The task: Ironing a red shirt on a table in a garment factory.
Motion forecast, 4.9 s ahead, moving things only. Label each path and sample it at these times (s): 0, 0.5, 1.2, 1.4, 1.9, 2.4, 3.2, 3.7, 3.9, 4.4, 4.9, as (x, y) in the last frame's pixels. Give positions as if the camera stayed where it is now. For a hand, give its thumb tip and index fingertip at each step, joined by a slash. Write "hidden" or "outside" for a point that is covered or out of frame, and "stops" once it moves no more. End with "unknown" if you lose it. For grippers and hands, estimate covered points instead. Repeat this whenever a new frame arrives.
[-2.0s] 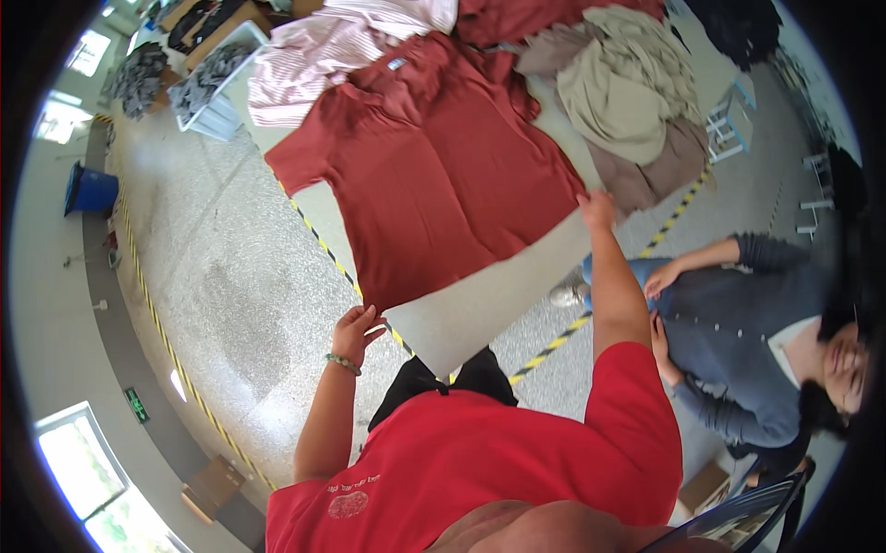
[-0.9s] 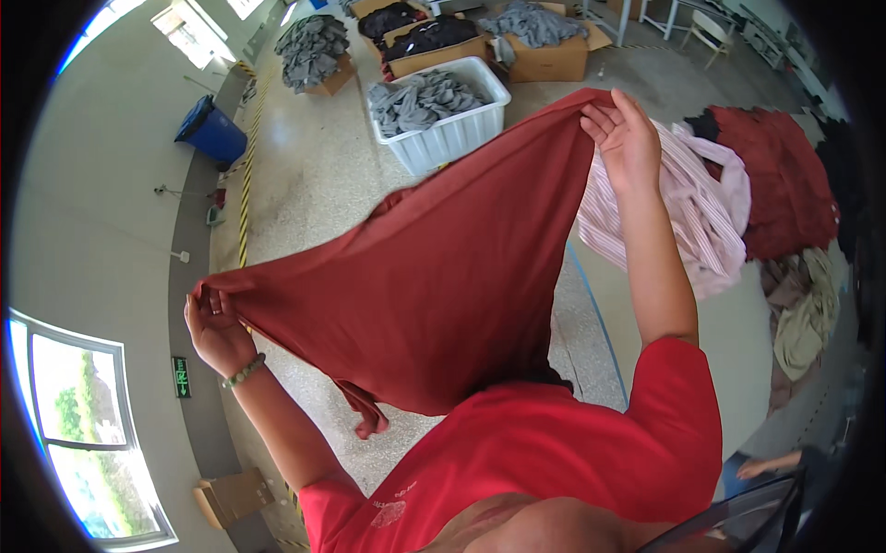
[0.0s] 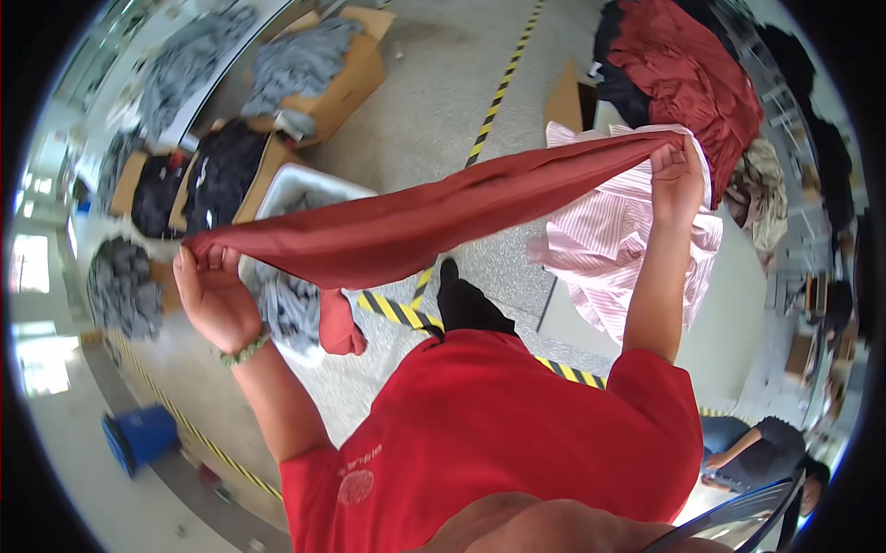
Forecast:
dark red short-sleeved shirt: (422, 224) (477, 13) outside outside outside outside outside outside outside outside (139, 7)
left hand: (180, 261)/(190, 244) (258, 33)/(272, 29) outside outside outside outside outside outside outside outside outside
right hand: (687, 140)/(679, 135) (603, 10)/(599, 8) outside outside outside outside outside outside outside outside (119, 22)/(117, 24)

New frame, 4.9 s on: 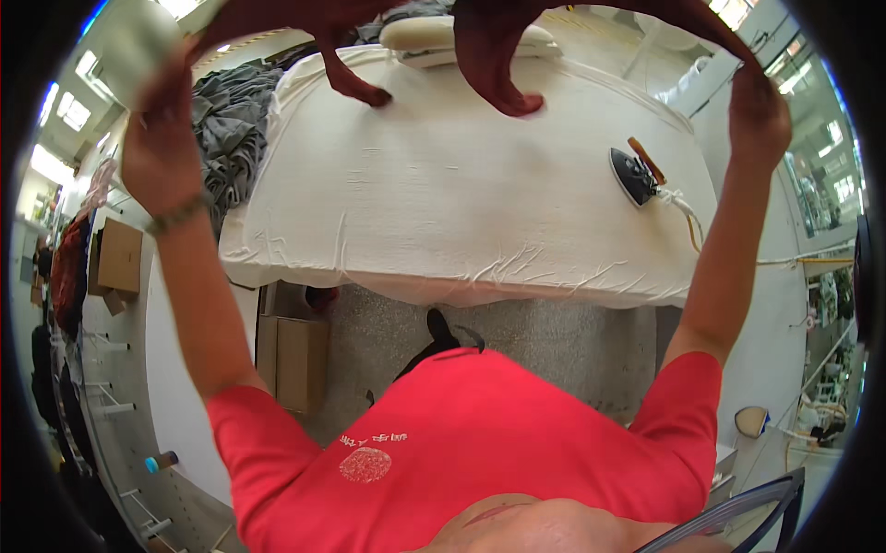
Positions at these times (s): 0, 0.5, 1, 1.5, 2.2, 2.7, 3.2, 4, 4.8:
dark red short-sleeved shirt: (478, 25) (457, 164) (458, 165) (462, 179) (459, 174) (466, 161) (466, 169) (476, 158) (456, 142)
left hand: (133, 112)/(143, 86) (346, 221)/(350, 220) (344, 219)/(342, 225) (357, 233)/(351, 231) (450, 232)/(451, 228) (441, 153)/(440, 148) (453, 122)/(449, 113) (457, 120)/(454, 107) (478, 230)/(479, 227)
right hand: (760, 77)/(753, 61) (611, 197)/(606, 196) (600, 203)/(602, 205) (587, 212)/(592, 207) (491, 231)/(489, 218) (489, 238)/(493, 233) (486, 234)/(481, 242) (588, 218)/(585, 220) (575, 191)/(580, 187)

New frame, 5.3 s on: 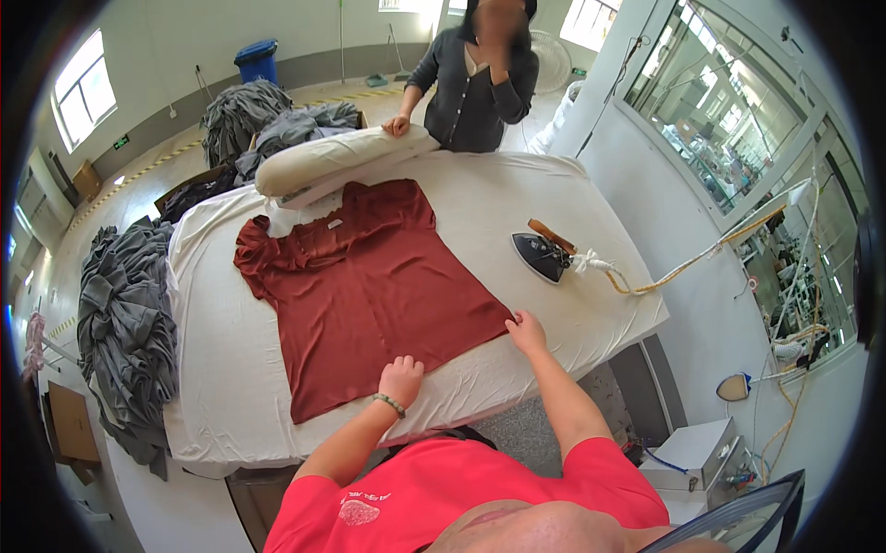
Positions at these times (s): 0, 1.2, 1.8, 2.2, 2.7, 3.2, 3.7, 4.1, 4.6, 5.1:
dark red short-sleeved shirt: (371, 293) (430, 304) (405, 317) (451, 281) (456, 276) (460, 275) (456, 272) (442, 284) stops
left hand: (417, 372)/(416, 370) (391, 387)/(384, 373) (363, 397)/(359, 391) (393, 389)/(388, 380) (392, 385)/(387, 377) (401, 380)/(398, 373) (408, 386)/(405, 373) (418, 397)/(412, 382) (428, 401)/(422, 388) (410, 407)/(402, 396)
right hand: (508, 317)/(517, 313) (507, 320)/(511, 322) (529, 258)/(529, 243) (513, 334)/(512, 327) (512, 327)/(513, 322) (516, 323)/(516, 315) (513, 320)/(515, 317) (520, 300)/(522, 300) (546, 248)/(553, 228) (550, 252)/(559, 244)

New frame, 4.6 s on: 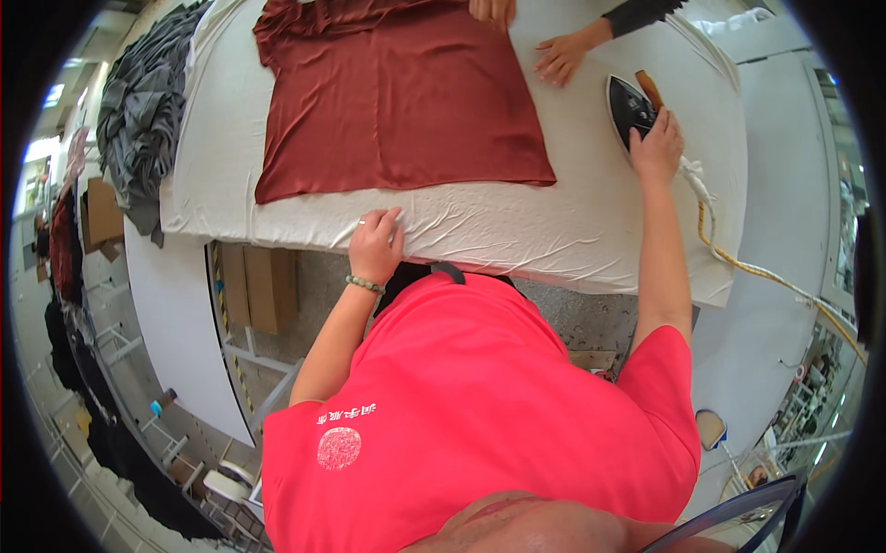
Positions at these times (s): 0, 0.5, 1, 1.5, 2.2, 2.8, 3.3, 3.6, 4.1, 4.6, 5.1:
dark red short-sleeved shirt: (392, 90) (392, 90) (392, 90) (392, 90) (335, 133) (329, 142) (338, 139) (356, 136) (381, 120) stops
steam iron with wooden handle: (635, 112) (628, 135) (611, 222) (615, 220) (490, 249) (411, 211) (358, 207) (372, 203) (348, 203) (300, 209) (386, 202)
left hand: (397, 227)/(395, 209) (375, 226)/(370, 210) (384, 212)/(381, 188) (367, 210)/(364, 191) (293, 199)/(295, 185) (284, 198)/(287, 191) (259, 203)/(257, 196) (261, 204)/(260, 199) (224, 220)/(225, 218) (229, 226)/(232, 225) (226, 226)/(224, 221)
right hand: (640, 122)/(662, 105) (644, 131)/(660, 130) (624, 217)/(633, 216) (625, 215)/(634, 215) (484, 253)/(507, 229) (401, 208)/(426, 194) (350, 207)/(366, 189) (357, 203)/(375, 185) (336, 207)/(353, 190) (293, 218)/(302, 209) (368, 200)/(389, 191)

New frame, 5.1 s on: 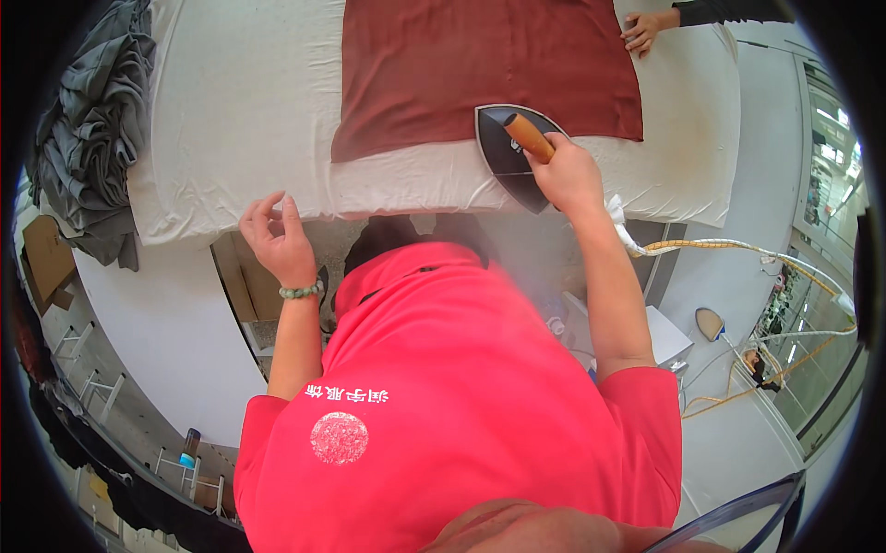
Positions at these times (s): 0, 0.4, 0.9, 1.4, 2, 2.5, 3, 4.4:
steam iron with wooden handle: (519, 152) (401, 158) (514, 137) (483, 171) (682, 165) stops
left hand: (289, 202)/(282, 195) (294, 208)/(282, 201) (301, 226)/(288, 220) (345, 200)/(335, 188) (457, 140)/(461, 124) (476, 166)/(466, 144) (453, 161)/(425, 126) (465, 175)/(453, 164)
right hand: (525, 153)/(540, 143) (418, 172)/(426, 158) (517, 135)/(529, 125) (497, 188)/(501, 158) (690, 159)/(697, 162) stops

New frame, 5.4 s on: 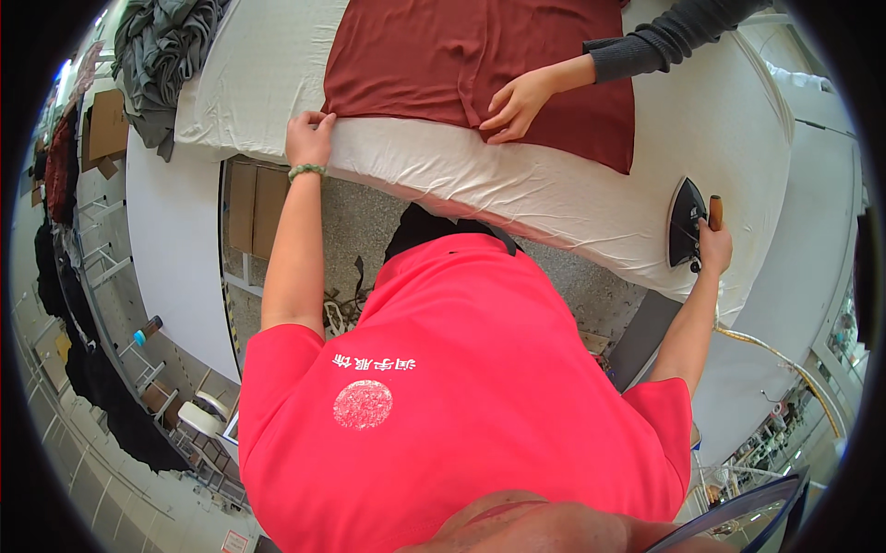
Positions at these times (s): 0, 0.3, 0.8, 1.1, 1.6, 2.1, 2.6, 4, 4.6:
dark red short-sleeved shirt: (482, 58) (479, 59) (483, 46) (484, 58) (471, 74) stops
steam iron with wooden handle: (692, 224) (692, 223) (691, 226) (693, 223) (681, 228) (576, 234) (494, 161) (474, 147) (444, 134)
left hand: (327, 116)/(316, 117) (324, 111)/(322, 116) (451, 137)/(454, 122) (446, 130)/(448, 119) (442, 136)/(443, 125) (427, 142)/(430, 129) (388, 129)/(394, 113) (361, 121)/(361, 113) (343, 119)/(342, 115)
right hand: (703, 219)/(711, 223) (703, 217)/(712, 222) (702, 221)/(711, 227) (703, 218)/(712, 225) (691, 229)/(697, 233) (588, 237)/(604, 222) (515, 163)/(534, 150) (483, 146)/(506, 136) (458, 140)/(480, 128)

